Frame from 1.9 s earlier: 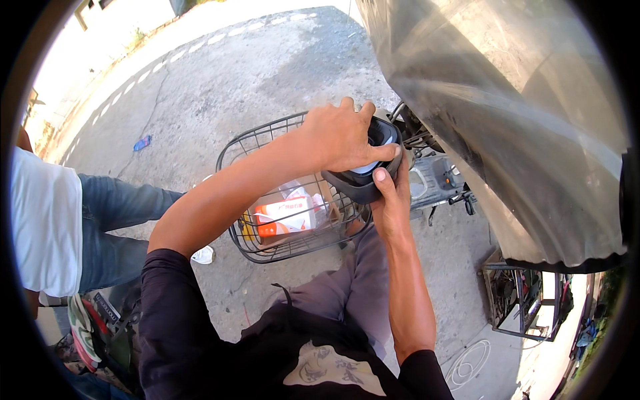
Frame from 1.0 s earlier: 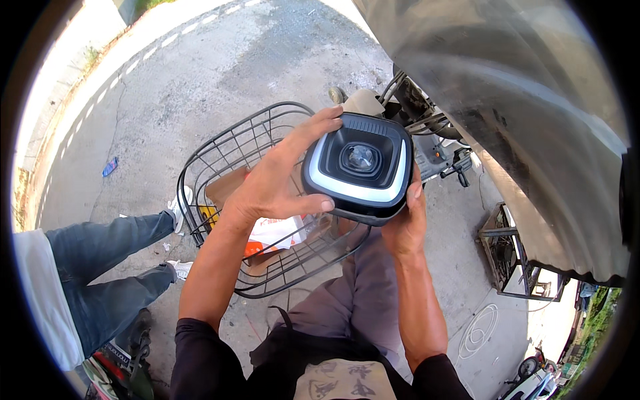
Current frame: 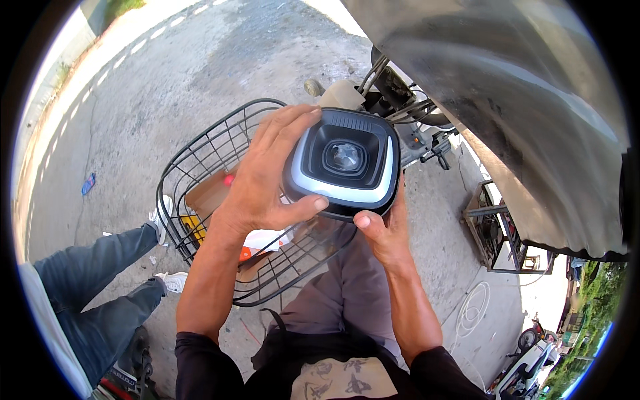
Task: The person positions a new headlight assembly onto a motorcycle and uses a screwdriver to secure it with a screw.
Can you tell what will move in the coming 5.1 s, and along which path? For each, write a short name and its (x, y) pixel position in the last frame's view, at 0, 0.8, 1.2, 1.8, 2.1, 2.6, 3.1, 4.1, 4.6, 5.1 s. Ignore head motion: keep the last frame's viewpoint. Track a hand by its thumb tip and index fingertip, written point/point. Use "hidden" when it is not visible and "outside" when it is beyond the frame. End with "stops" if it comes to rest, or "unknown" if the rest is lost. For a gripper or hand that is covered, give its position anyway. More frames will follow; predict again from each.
black headlight assembly with white trim: (343, 163) (346, 167) (344, 167) (346, 167) (345, 167) (348, 167) (346, 167) (352, 163) (351, 169) (357, 168)
left hand: (328, 199)/(317, 118) (349, 136)/(330, 121) (344, 127)/(325, 126) (360, 116)/(324, 125) (352, 118)/(328, 128) (363, 120)/(333, 122) (344, 119)/(329, 126) (346, 214)/(352, 114) (359, 153)/(344, 127) (365, 143)/(352, 127)
right hand: (350, 214)/(388, 154) (320, 225)/(395, 146) (325, 225)/(391, 145) (329, 227)/(390, 143) (331, 227)/(389, 143) (332, 225)/(390, 142) (340, 224)/(389, 139) (402, 137)/(376, 135) stops

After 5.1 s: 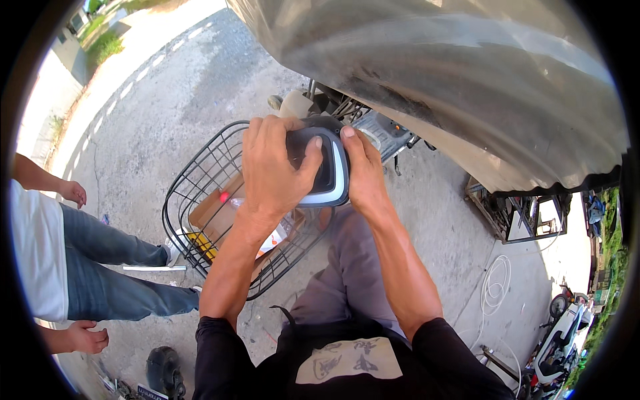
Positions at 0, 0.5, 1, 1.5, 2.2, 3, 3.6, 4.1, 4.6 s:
black headlight assembly with white trim: (314, 163) (320, 162) (319, 163) (321, 160) (311, 150) (268, 122) stops
left hand: (313, 140)/(299, 129) (325, 172)/(307, 122) (315, 203)/(309, 130) (309, 195)/(302, 142) (278, 156)/(272, 122) (229, 126)/(270, 114) (231, 120)/(265, 112) (240, 122)/(272, 111) (233, 123)/(270, 110)
right hand: (346, 124)/(330, 131) (351, 125)/(332, 131) (352, 181)/(353, 145) (334, 198)/(359, 142) (333, 189)/(355, 136) (274, 171)/(289, 137) (269, 156)/(282, 128) (267, 161)/(276, 126) (267, 165)/(259, 117)

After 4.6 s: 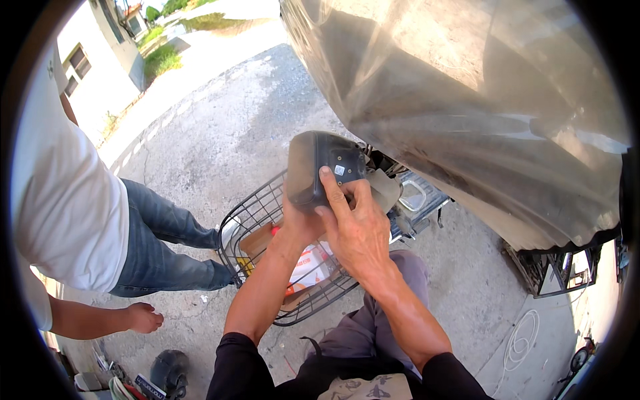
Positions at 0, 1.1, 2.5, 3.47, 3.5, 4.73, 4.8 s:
black headlight assembly with white trim: (326, 171) (336, 183) (361, 199) (357, 200) (357, 200) (360, 194) (359, 193)
left hand: (296, 167)/(330, 160) (297, 173)/(341, 164) (334, 215)/(333, 165) (337, 217)/(333, 167) (337, 216)/(333, 167) (344, 195)/(343, 172) (343, 195)/(343, 173)
right hand: (325, 211)/(323, 169) (334, 233)/(369, 180) (368, 235)/(400, 197) (369, 238)/(379, 215) (369, 238)/(378, 216) (356, 229)/(370, 197) (358, 228)/(370, 193)

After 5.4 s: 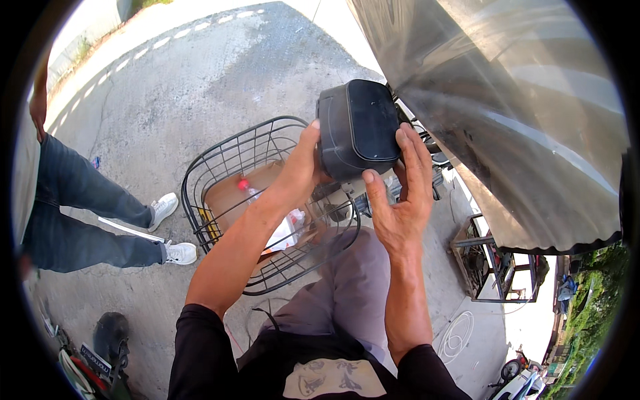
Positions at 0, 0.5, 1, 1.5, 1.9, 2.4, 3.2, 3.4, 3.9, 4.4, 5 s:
black headlight assembly with white trim: (358, 130) (337, 126) (331, 131) (329, 138) (327, 141) (324, 146) (323, 147) (325, 150) (333, 155) (342, 163) (359, 171)
left hand: (316, 119)/(350, 125) (299, 116)/(347, 125) (291, 120)/(339, 125) (278, 119)/(329, 125) (277, 118)/(327, 122) (275, 118)/(323, 119) (289, 116)/(332, 115) (288, 115)/(331, 115) (281, 127)/(325, 122) (292, 146)/(326, 138) (330, 170)/(347, 138)
right hand: (366, 175)/(397, 133) (354, 149)/(365, 137) (349, 160)/(357, 156) (346, 171)/(349, 170) (348, 168)/(348, 175) (349, 167)/(348, 178) (345, 163)/(349, 180) (348, 168)/(351, 183) (364, 179)/(363, 182) (377, 195)/(380, 188) (390, 202)/(384, 194)

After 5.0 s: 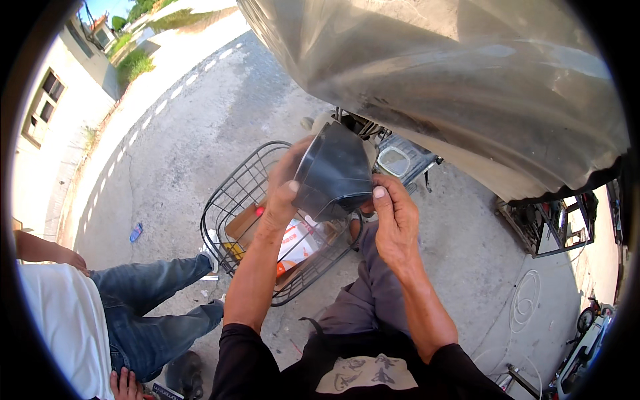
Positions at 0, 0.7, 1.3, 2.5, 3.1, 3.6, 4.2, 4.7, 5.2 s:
black headlight assembly with white trim: (332, 171) (344, 174) (348, 177) (344, 177) (341, 178) (347, 177) (354, 177) (356, 176) (360, 175)
left hand: (295, 182)/(318, 144) (330, 192)/(317, 142) (334, 190)/(321, 147) (327, 192)/(319, 147) (324, 199)/(313, 137) (347, 201)/(319, 139) (357, 222)/(326, 140) (355, 215)/(326, 141) (355, 211)/(337, 154)
right hand: (372, 190)/(369, 183) (345, 197)/(384, 164) (355, 196)/(381, 161) (349, 206)/(383, 163) (333, 222)/(374, 166) (343, 218)/(381, 167) (359, 210)/(394, 154) stops

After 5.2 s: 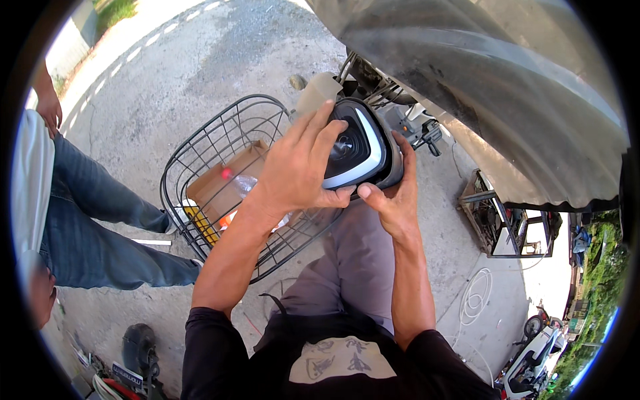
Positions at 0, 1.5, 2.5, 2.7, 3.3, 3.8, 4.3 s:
left hand: (344, 185)/(340, 119) (355, 189)/(347, 112) (354, 190)/(338, 107) (355, 186)/(335, 108) (353, 193)/(332, 110) (352, 196)/(328, 109) (358, 203)/(333, 105)
right hand: (357, 186)/(393, 133) (374, 174)/(392, 137) (363, 189)/(390, 135) (360, 194)/(392, 130) (353, 196)/(386, 133) (351, 199)/(386, 134) (357, 195)/(388, 133)

